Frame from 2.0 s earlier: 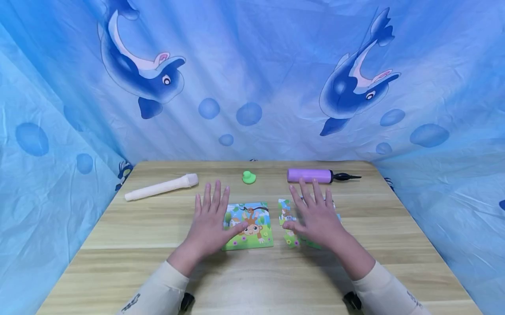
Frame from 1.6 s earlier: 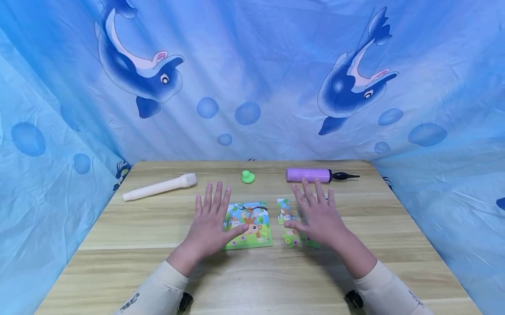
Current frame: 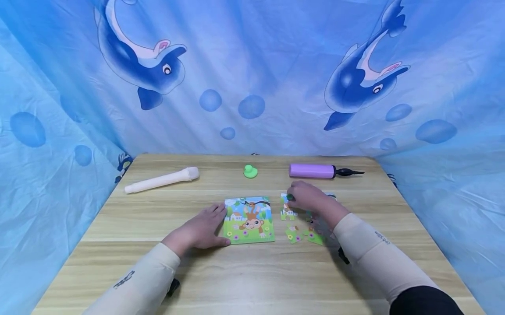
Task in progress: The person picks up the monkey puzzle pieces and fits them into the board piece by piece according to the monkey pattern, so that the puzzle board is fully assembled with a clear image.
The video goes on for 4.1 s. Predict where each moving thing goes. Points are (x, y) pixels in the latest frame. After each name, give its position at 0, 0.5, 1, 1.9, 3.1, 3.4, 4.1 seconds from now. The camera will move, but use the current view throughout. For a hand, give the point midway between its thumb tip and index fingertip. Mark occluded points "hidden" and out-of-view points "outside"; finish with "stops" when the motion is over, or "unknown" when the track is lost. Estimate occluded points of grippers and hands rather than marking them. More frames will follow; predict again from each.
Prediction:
sky and cloud corner puzzle piece: (286, 198) (261, 198) (233, 204) stops
branch and monkey tail puzzle piece: hidden (307, 196) (307, 196) (307, 196) (307, 196) (304, 195) (283, 193)
right hand: (284, 203) (258, 202) (235, 211) (232, 209) (298, 197) (299, 201) (276, 193)

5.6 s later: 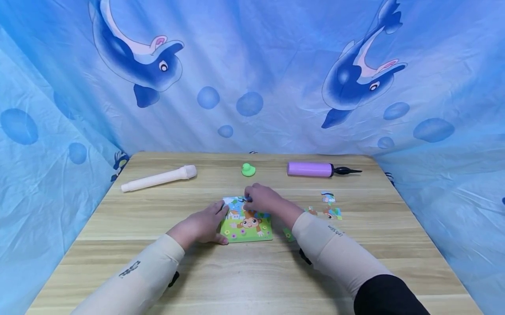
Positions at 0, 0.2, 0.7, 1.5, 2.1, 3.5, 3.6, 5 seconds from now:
sky and branch corner puzzle piece: (328, 198) (328, 198) (328, 198) (328, 198) (328, 198) hidden hidden (281, 192)
right hand: (240, 205) (240, 206) (241, 206) (240, 206) (241, 207) (285, 187) (292, 187) (275, 196)

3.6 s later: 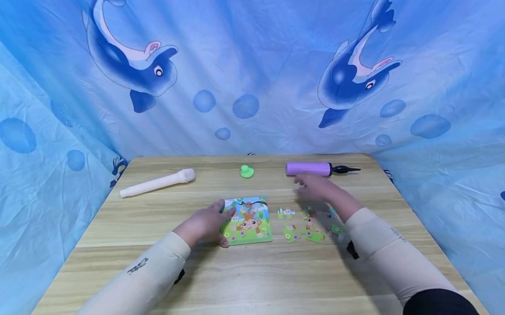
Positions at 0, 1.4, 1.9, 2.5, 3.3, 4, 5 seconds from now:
sky and branch corner puzzle piece: hidden (280, 193) (257, 202) stops
house and fence puzzle piece: (286, 214) (286, 214) (286, 214) hidden hidden (284, 213) (253, 212)
right hand: (291, 188) (274, 197) (252, 207) (249, 210) (249, 207) (283, 216) (251, 208)

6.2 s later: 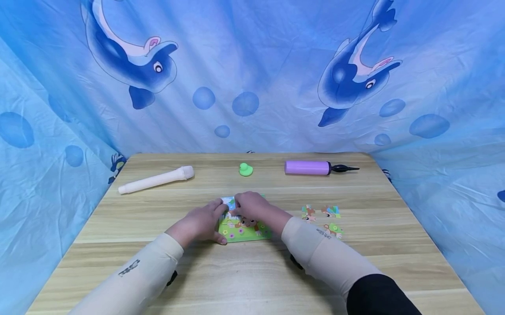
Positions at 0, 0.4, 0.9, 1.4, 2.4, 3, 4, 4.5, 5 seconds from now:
monkey body puzzle piece: (309, 212) (309, 212) (309, 212) (309, 212) (300, 207) (282, 206) (247, 215) stops
right hand: (230, 214) (230, 213) (231, 212) (272, 200) (295, 211) (277, 206) (237, 217) stops

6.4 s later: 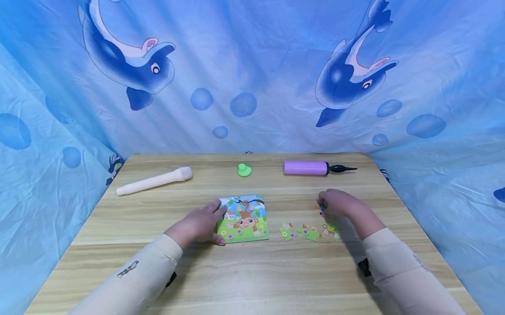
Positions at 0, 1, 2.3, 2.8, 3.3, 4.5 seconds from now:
monkey ear and tree puzzle piece: (324, 210) (276, 213) (254, 216) stops
grass and flowers corner puzzle piece: (287, 232) (287, 232) (287, 232) (287, 232) (287, 232) (272, 235)
right hand: (318, 214) (271, 208) (247, 220) (246, 218) (270, 217) (270, 231)

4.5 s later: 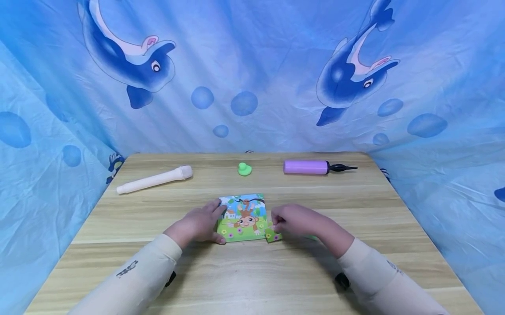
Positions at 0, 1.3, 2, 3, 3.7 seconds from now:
grass and flowers corner puzzle piece: (273, 234) (228, 233) stops
green grass edge puzzle piece: (310, 231) (310, 231) hidden (307, 231) (268, 225)
right hand: (270, 230) (226, 228) (240, 223) (303, 234) (266, 227)

